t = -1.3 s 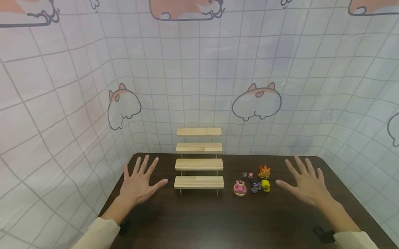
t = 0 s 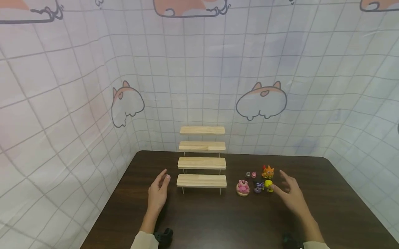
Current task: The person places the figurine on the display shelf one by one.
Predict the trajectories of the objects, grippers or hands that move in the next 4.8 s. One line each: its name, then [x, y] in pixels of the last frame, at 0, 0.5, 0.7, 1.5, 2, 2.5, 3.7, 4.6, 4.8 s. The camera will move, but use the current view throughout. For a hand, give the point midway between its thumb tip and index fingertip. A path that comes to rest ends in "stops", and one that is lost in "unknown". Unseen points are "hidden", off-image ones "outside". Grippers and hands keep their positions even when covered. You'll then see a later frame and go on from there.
yellow figurine: [269, 185] [269, 185] [269, 185] [268, 185] [268, 185] [269, 185] [273, 177] [264, 172] [262, 171]
left hand: [169, 170] [173, 174] [174, 173] [177, 174] stops
right hand: [273, 175] [270, 176] [268, 177] [265, 180] [265, 180] [265, 181] [271, 172] [263, 167] [259, 167]

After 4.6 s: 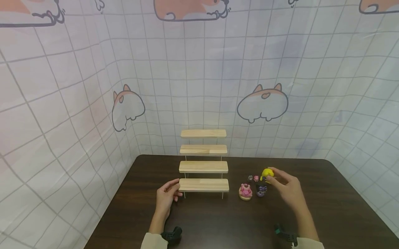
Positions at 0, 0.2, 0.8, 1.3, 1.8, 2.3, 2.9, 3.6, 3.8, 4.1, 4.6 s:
yellow figurine: [267, 175] [265, 174] [254, 174] [243, 178] [229, 181] [219, 177] [209, 167] [199, 163] [196, 163] [195, 163] [192, 162]
right hand: [265, 170] [262, 170] [252, 170] [241, 173] [227, 176] [217, 171] [207, 163] [198, 159] [195, 159] [193, 157] [191, 157]

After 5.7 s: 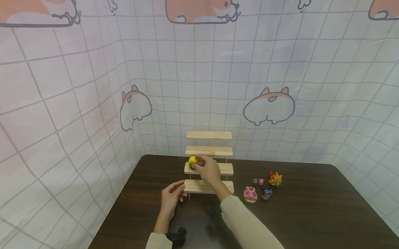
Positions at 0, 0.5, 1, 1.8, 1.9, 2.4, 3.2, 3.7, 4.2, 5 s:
right hand: [192, 158] [193, 158] [195, 159] [220, 175] [225, 176] [249, 173] [273, 172] [273, 177] [268, 182] [263, 187]

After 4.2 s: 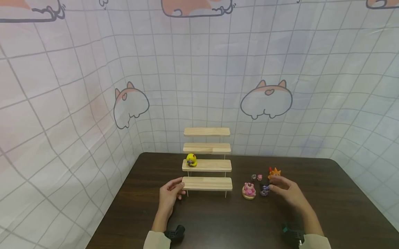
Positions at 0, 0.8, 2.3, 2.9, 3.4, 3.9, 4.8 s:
purple figurine with black ears: [265, 190] [265, 189] [266, 186] [266, 183] [266, 180] [264, 178] [253, 177]
right hand: [266, 178] [262, 183] [263, 182] [264, 178] [263, 176] [260, 172] [249, 172]

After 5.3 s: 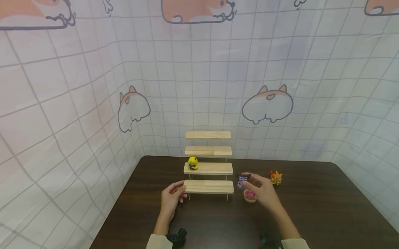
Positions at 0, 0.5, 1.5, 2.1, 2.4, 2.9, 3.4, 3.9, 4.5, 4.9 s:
purple figurine with black ears: [243, 181] [231, 185] [218, 169] [213, 165] [211, 164] stops
right hand: [240, 176] [228, 180] [215, 164] [211, 161] [209, 160] [208, 160] [208, 160] [208, 161] [208, 161] [213, 162]

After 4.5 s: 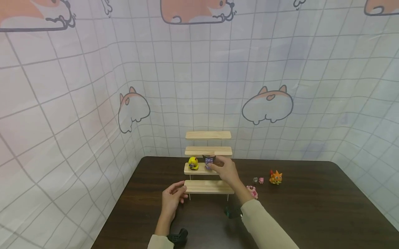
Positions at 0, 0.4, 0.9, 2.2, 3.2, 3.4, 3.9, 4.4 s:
right hand: [208, 159] [213, 160] [231, 170] [253, 182] [248, 190] stops

